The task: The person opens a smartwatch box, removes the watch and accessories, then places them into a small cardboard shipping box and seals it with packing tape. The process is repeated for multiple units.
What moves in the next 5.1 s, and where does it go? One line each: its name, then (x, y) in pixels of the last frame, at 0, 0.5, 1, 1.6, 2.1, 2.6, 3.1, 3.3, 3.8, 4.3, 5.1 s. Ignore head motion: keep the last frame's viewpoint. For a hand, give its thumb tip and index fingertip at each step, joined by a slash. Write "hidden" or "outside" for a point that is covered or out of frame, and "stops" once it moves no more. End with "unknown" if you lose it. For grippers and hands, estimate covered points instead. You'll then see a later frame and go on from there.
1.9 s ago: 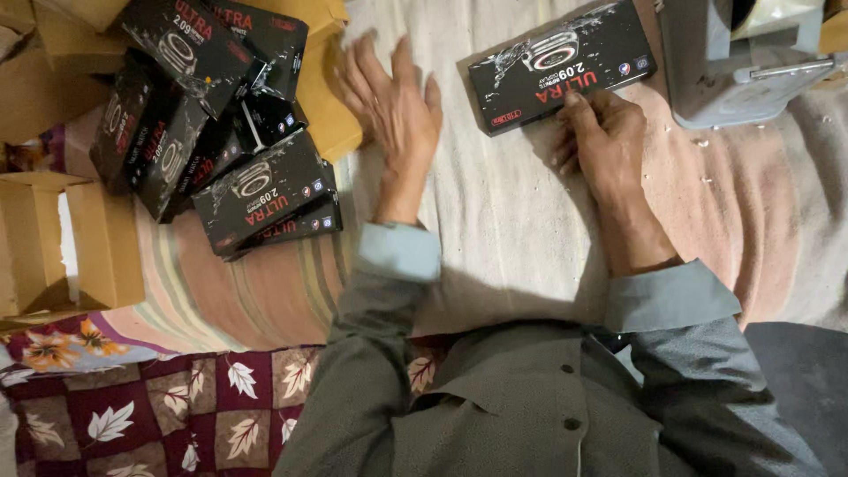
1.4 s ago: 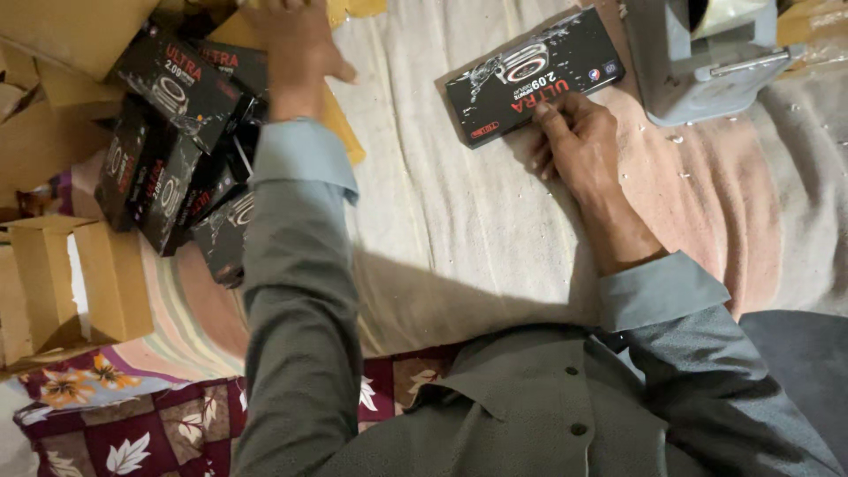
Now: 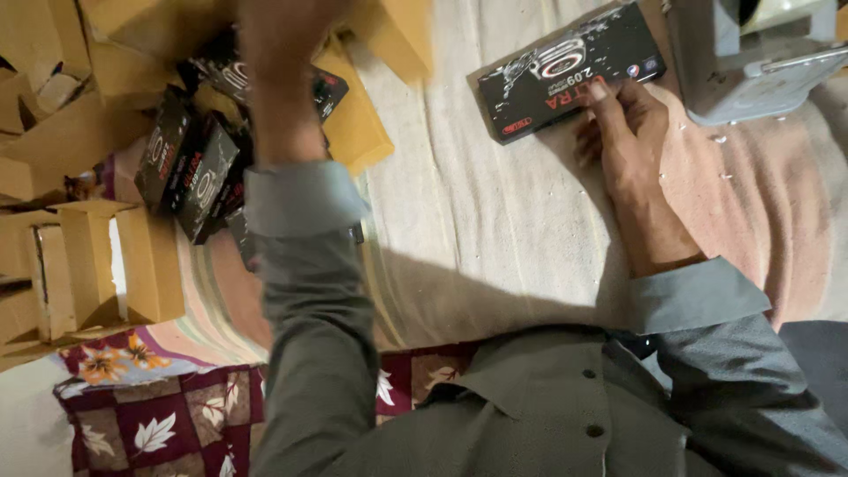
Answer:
black smartwatch box: (570, 72) (686, 30) (686, 30) (686, 30) (686, 30) (584, 40) (658, 18) (713, 19) (656, 77) (580, 11) hidden
small yellow cardboard shipping box: hidden (559, 107) (546, 119) (536, 131) (521, 131) (479, 115) (475, 113) (479, 107) (463, 121) (576, 77) (581, 81)
right hand: (595, 91)/(585, 103) (585, 104)/(602, 60) (654, 73)/(619, 98) (629, 101)/(619, 84) (630, 141)/(607, 144) (586, 59)/(661, 28) (752, 31)/(791, 8) outside (722, 82)/(767, 36) (609, 85)/(676, 33) (663, 12)/(640, 5)

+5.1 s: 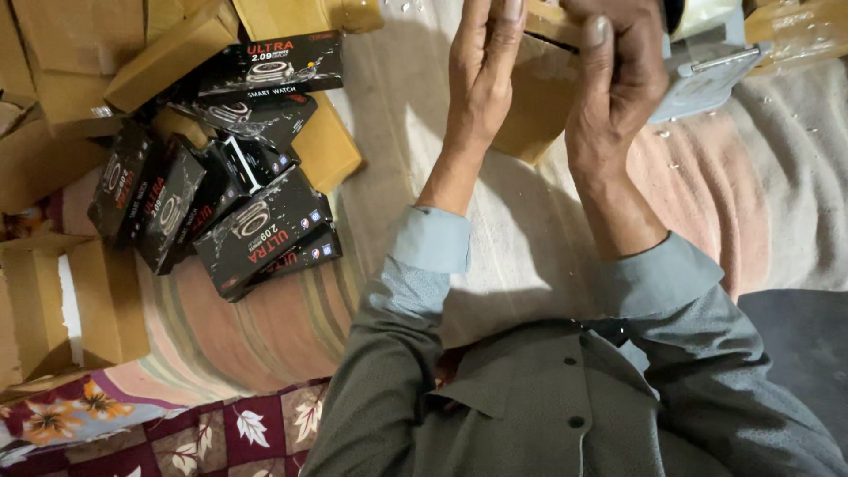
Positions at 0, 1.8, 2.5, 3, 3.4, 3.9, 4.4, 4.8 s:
small yellow cardboard shipping box: (537, 86) (510, 103) (503, 109) (487, 113) (490, 120) (477, 125) (481, 130) (486, 117)
strip of clear packing tape: hidden hidden (679, 108) (693, 139) (581, 145) (545, 117) (546, 122) (545, 92)
left hand: (511, 11)/outside (648, 100)/(594, 47) (645, 107)/(582, 48) (589, 107)/(564, 47) (564, 158)/(511, 79) (554, 162)/(502, 83) (536, 157)/(506, 77) (545, 129)/(494, 40)

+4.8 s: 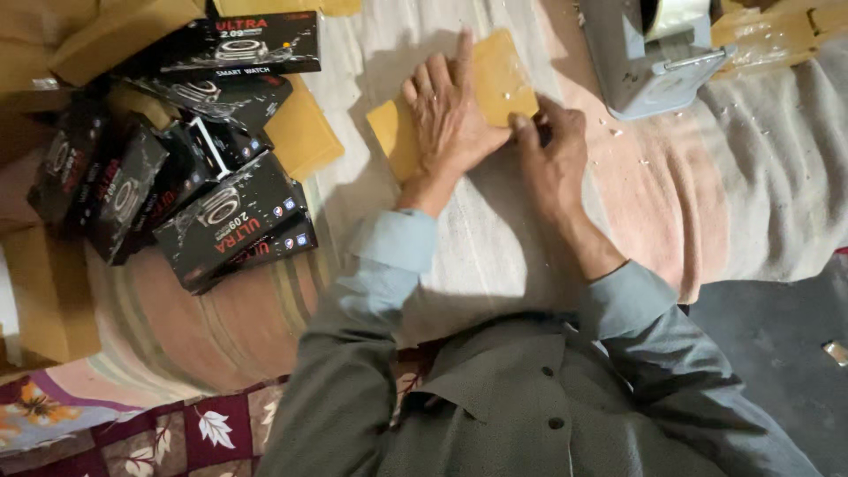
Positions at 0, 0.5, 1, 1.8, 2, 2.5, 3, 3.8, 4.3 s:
small yellow cardboard shipping box: (454, 106) (493, 74) (484, 76) (501, 91) (502, 114) (503, 100) (461, 115) (473, 87) (475, 90)
strip of clear packing tape: (513, 85) (502, 19) (494, 60) hidden hidden hidden hidden hidden hidden
left hand: (512, 122)/(465, 28) (507, 49)/outside (470, 53)/(434, 51) (521, 81)/(499, 26) (551, 77)/(552, 12) (511, 52)/(500, 8) (431, 85)/(405, 57) (403, 60)/(390, 59) (456, 80)/(420, 49)
right hand: (519, 117)/(535, 98) (523, 41)/outside (538, 53)/(539, 19) (556, 44)/(524, 49) (581, 54)/(531, 46) (513, 22)/(516, 17) (493, 58)/(493, 77) (496, 80)/(539, 27) (492, 72)/(519, 25)

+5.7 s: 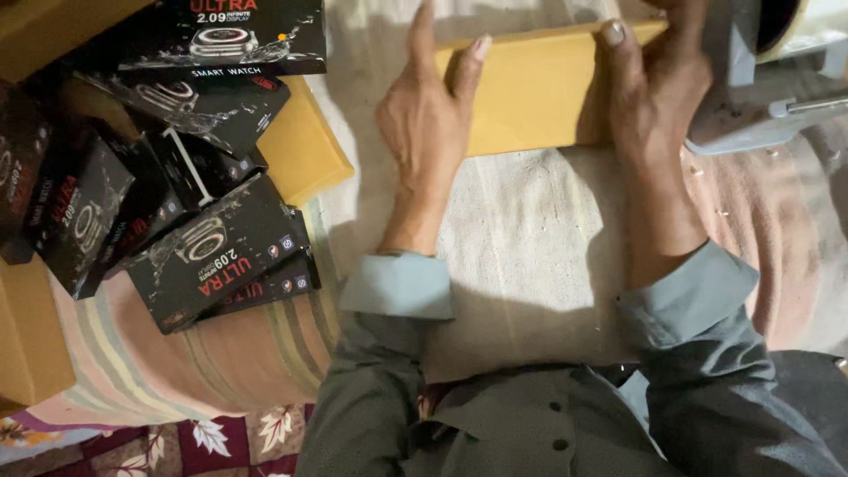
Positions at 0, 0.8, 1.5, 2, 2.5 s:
small yellow cardboard shipping box: (543, 90) (521, 83) (525, 81) (523, 78) (525, 89)
left hand: (482, 47)/(421, 2) (494, 68)/(478, 26) (524, 165)/(519, 34) (496, 148)/(498, 35) (491, 83)/(484, 30)

